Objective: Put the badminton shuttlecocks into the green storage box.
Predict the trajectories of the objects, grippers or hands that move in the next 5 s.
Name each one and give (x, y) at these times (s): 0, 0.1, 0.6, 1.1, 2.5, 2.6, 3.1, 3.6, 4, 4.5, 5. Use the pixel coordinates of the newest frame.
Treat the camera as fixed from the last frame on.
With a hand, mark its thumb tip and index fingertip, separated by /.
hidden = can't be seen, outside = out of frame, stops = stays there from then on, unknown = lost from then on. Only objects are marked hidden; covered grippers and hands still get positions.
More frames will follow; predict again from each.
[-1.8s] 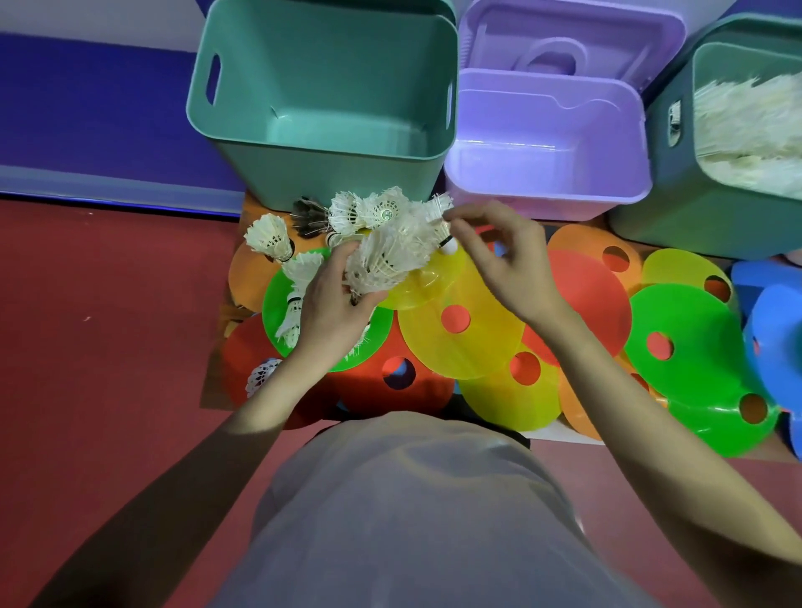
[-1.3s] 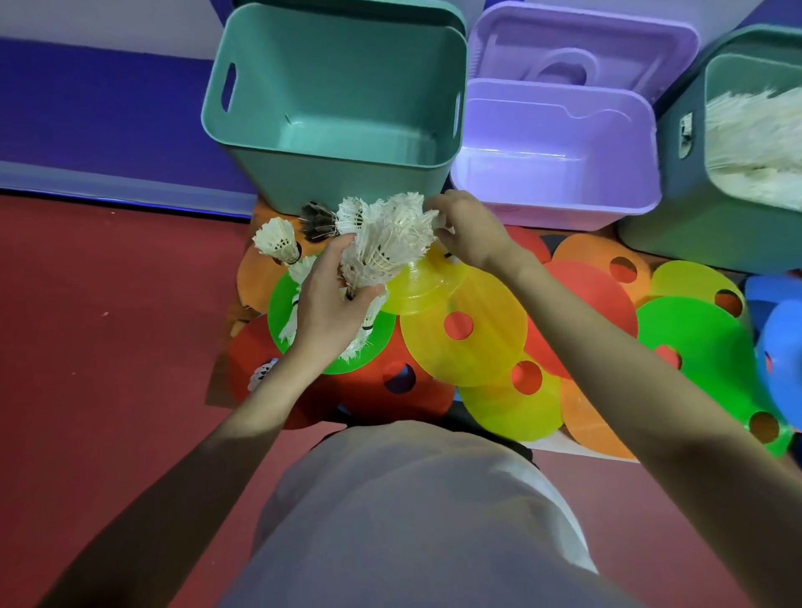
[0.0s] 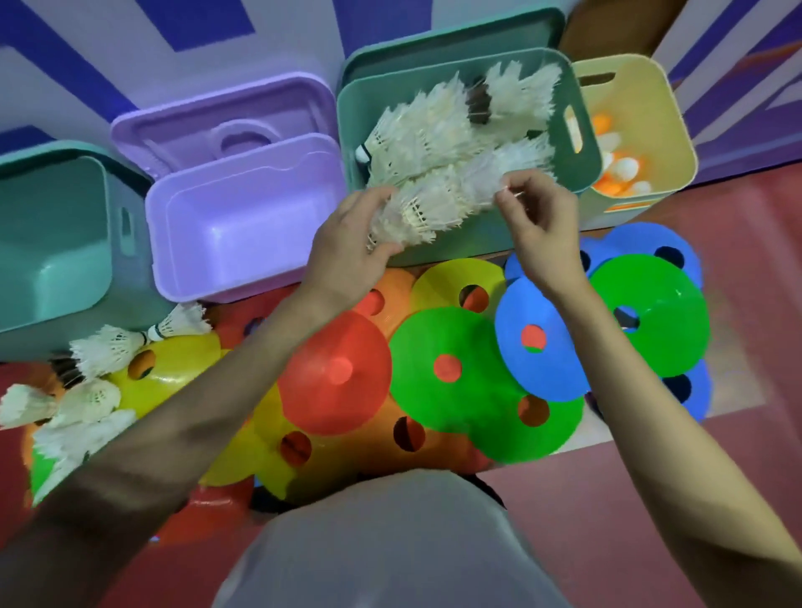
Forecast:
long stack of white shuttlecocks: (454, 196) (474, 170) (550, 97) (513, 139) (499, 128) (498, 125) (508, 120) (508, 120) (508, 120) hidden hidden
white feather shuttlecock: (119, 347) (119, 347) (119, 347) (119, 347) (119, 347) (119, 347) (119, 347) (119, 347) (119, 347) (102, 337) (86, 357)
left hand: (395, 246)/(389, 196) (429, 210)/(423, 159) (521, 134)/(519, 84) (485, 150)/(490, 105) (483, 134)/(490, 90) (478, 129)/(482, 82) (362, 202)/(358, 164) (144, 385)/(133, 354) (64, 402)/(46, 373) (60, 356)/(63, 354) (52, 351)/(62, 363)
right hand: (499, 192)/(494, 192) (540, 161)/(537, 158) (629, 95)/(619, 92) (568, 149)/(574, 144) (543, 142)/(549, 115) (532, 150)/(543, 105) (430, 232)/(424, 187) (245, 367)/(230, 339) (128, 381)/(112, 346) (121, 351)/(120, 338) (87, 348)/(83, 348)

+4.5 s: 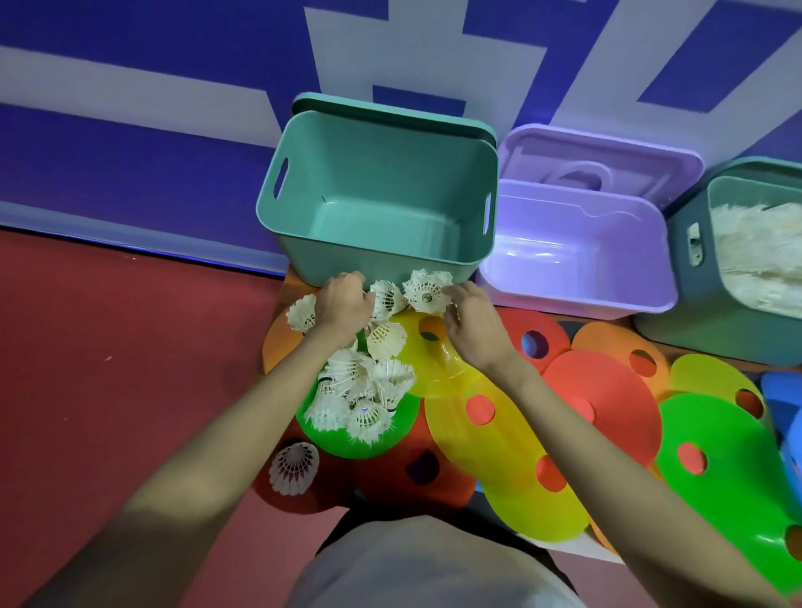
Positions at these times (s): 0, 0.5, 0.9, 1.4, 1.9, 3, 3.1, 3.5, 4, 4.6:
stack of white shuttlecocks: (383, 300) (396, 300) (410, 306) (432, 322) (411, 316) (382, 312) (379, 318) (347, 340) (339, 362) (348, 351)
white feather shuttlecock: (427, 291) (453, 307) (433, 309) (443, 320) hidden hidden hidden hidden hidden hidden
white feather shuttlecock: (469, 302) (469, 302) (469, 302) (469, 302) (469, 302) (421, 292) (406, 296) (364, 319) (357, 342) hidden
white feather shuttlecock: (386, 340) (386, 340) (386, 340) (386, 340) hidden hidden hidden hidden (431, 346) (370, 320)
left hand: (369, 290)/(360, 288) (384, 285)/(383, 298) (398, 294)/(396, 305) (417, 306)/(417, 309) (413, 342)/(408, 284) (389, 335)/(380, 283) (391, 340)/(378, 287) (360, 369)/(330, 324) (343, 394)/(314, 344) (351, 393)/(322, 346)
right hand: (455, 313)/(445, 300) (472, 302)/(468, 300) (449, 298)/(454, 292) (446, 313)/(458, 301) (432, 310)/(433, 313) (439, 312)/(437, 315) (415, 322)/(413, 322) (412, 374)/(410, 353) (437, 355)/(439, 366) (418, 340)/(416, 324)

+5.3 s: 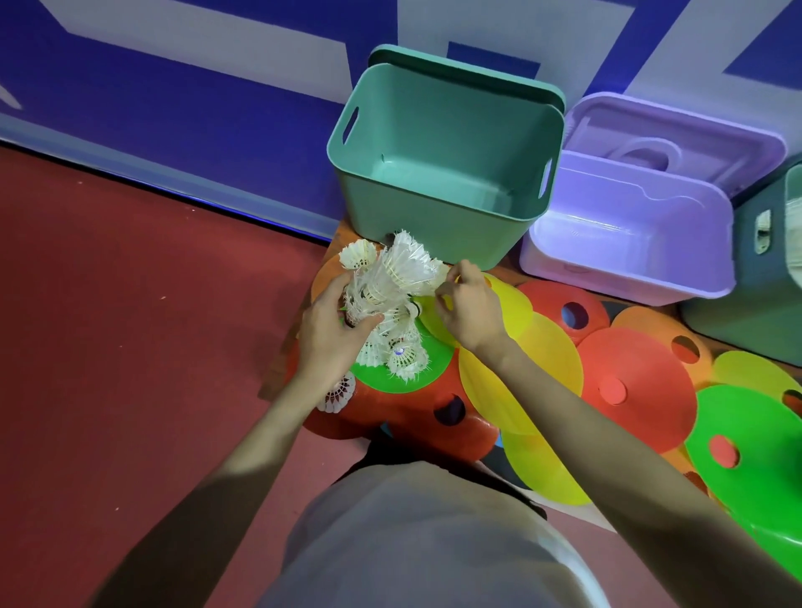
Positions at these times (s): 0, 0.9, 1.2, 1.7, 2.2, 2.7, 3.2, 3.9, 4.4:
stack of white shuttlecocks: (388, 278) (708, 279) outside outside outside outside outside hidden hidden
stack of white shuttlecocks: hidden hidden hidden hidden hidden hidden hidden (371, 341) (377, 321)
white feather shuttlecock: hidden hidden hidden hidden hidden hidden hidden (399, 322) (410, 302)
left hand: (387, 316)/(360, 272) (647, 304)/(654, 249) outside outside outside (758, 273)/(772, 251) (479, 323)/(487, 305) (358, 346)/(357, 327) (360, 308)/(359, 312)
right hand: (441, 302)/(444, 301) (789, 316)/(782, 314) outside outside outside outside (562, 349)/(567, 323) (415, 335)/(411, 313) (426, 301)/(421, 298)

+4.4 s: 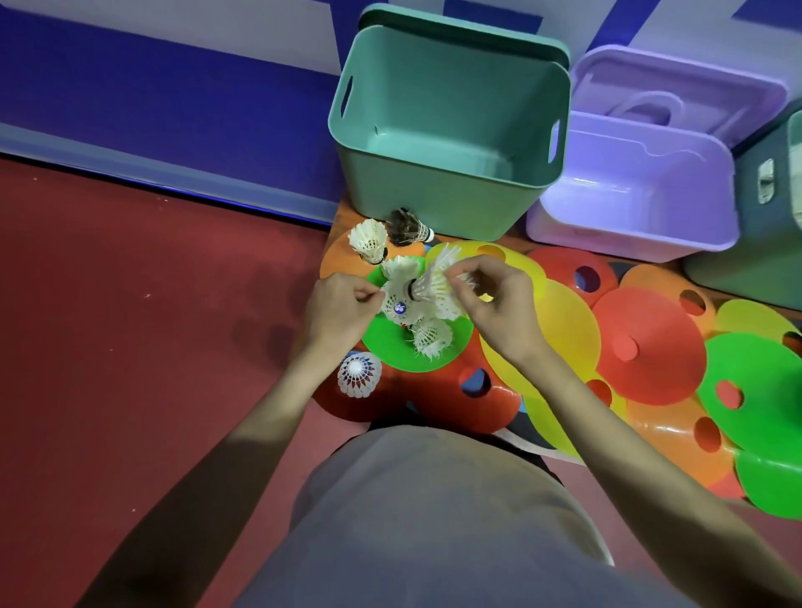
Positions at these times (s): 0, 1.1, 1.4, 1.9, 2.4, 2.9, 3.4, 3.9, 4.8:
stack of white shuttlecocks: (400, 302) (356, 288) (303, 300) (306, 309) (347, 303) (319, 297) (327, 285) (331, 268) (391, 255)
white feather shuttlecock: (437, 281) (359, 283) hidden hidden hidden hidden hidden hidden hidden
white plastic shuttlecock: (358, 374) (358, 374) (358, 374) (366, 287) (369, 292) (340, 277) (342, 270) (341, 263) hidden
cream feather shuttlecock: (368, 239) (368, 239) (368, 239) (368, 239) (368, 239) (366, 239) (370, 244) (354, 238) (416, 233)
black shuttlecock: (409, 228) (409, 228) (409, 228) (409, 228) (409, 228) (409, 228) (409, 228) (409, 228) (483, 238)
left hand: (381, 291)/(380, 295) (375, 316)/(355, 268) (324, 326)/(292, 288) (311, 334)/(294, 294) (361, 326)/(345, 284) (346, 313)/(319, 280) (349, 302)/(322, 271) (353, 290)/(326, 254) (398, 285)/(383, 238)
right hand: (454, 278)/(449, 276) (378, 273)/(377, 295) (363, 362)/(362, 334) (386, 275)/(389, 282) (383, 269)/(383, 283) (382, 257)/(373, 251) (385, 252)/(383, 255) (412, 233)/(399, 222) (495, 246)/(497, 251)

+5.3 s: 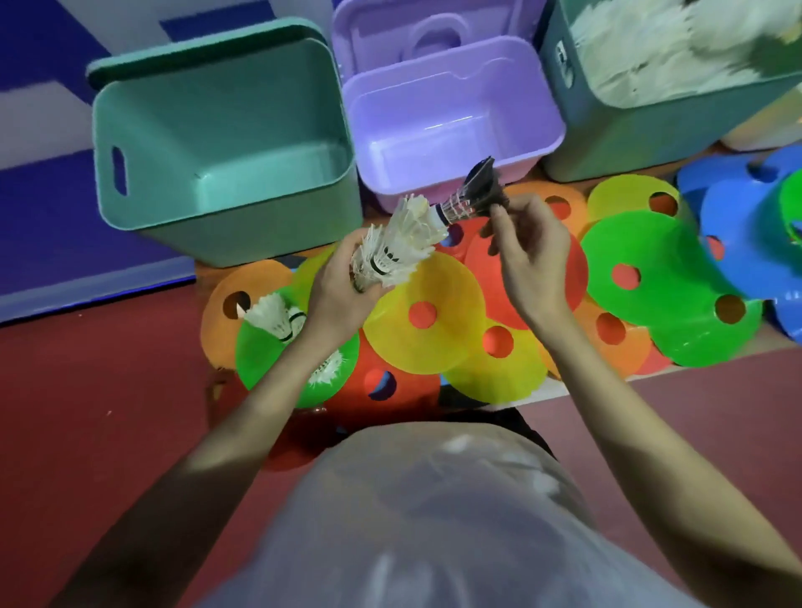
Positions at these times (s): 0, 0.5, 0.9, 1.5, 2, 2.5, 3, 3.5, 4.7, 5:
stack of white shuttlecocks: (393, 248) (586, 152) (766, 34) (747, 50) (706, 76) (714, 75) (725, 71) stops
cream feather shuttlecock: (416, 223) (653, 125) hidden hidden hidden hidden hidden hidden hidden hidden
black shuttlecock: (472, 194) (679, 116) outside outside (780, 53) (789, 51) stops
frayed white shuttlecock: (323, 358) (323, 358) (323, 358) (323, 358) (323, 358) (323, 358) (323, 358) hidden (305, 289) (275, 316)
left hand: (393, 284)/(375, 234) (600, 177)/(576, 130) (733, 52)/outside (739, 77)/(720, 42) (713, 82)/(727, 29) (715, 65)/(729, 17) (546, 185)/(543, 168) (336, 323)/(338, 306) (292, 318)/(259, 299) (288, 340)/(255, 308)
right hand: (497, 207)/(495, 213) (697, 138)/(682, 152) outside outside outside/(799, 40) (795, 57)/outside (586, 208)/(580, 189) (423, 317)/(411, 295) (321, 282)/(322, 291) (285, 307)/(294, 310)

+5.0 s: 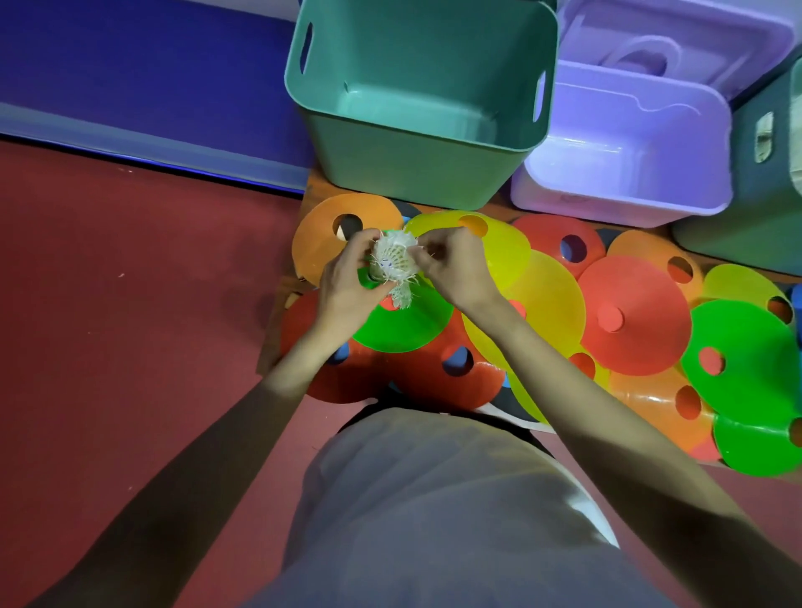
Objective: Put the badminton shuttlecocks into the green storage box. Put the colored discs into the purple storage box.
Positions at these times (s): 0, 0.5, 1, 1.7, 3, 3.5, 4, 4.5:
short stack of white shuttlecocks: (390, 258) (349, 249) (402, 245) (708, 242) (775, 140) outside stops
frayed white shuttlecock: (395, 255) (346, 245) (421, 242) hidden hidden hidden hidden hidden
frayed white shuttlecock: (401, 293) (394, 281) (485, 221) (718, 227) hidden hidden hidden hidden
left hand: (396, 282)/(381, 238) (363, 275)/(334, 235) (406, 272)/(389, 226) (707, 275)/(697, 220) outside/(792, 119) outside (740, 298)/(740, 267) (713, 323)/(713, 296)
right hand: (413, 249)/(416, 257) (393, 300)/(400, 277) (518, 216)/(502, 242) (774, 225)/(786, 267) outside outside outside outside

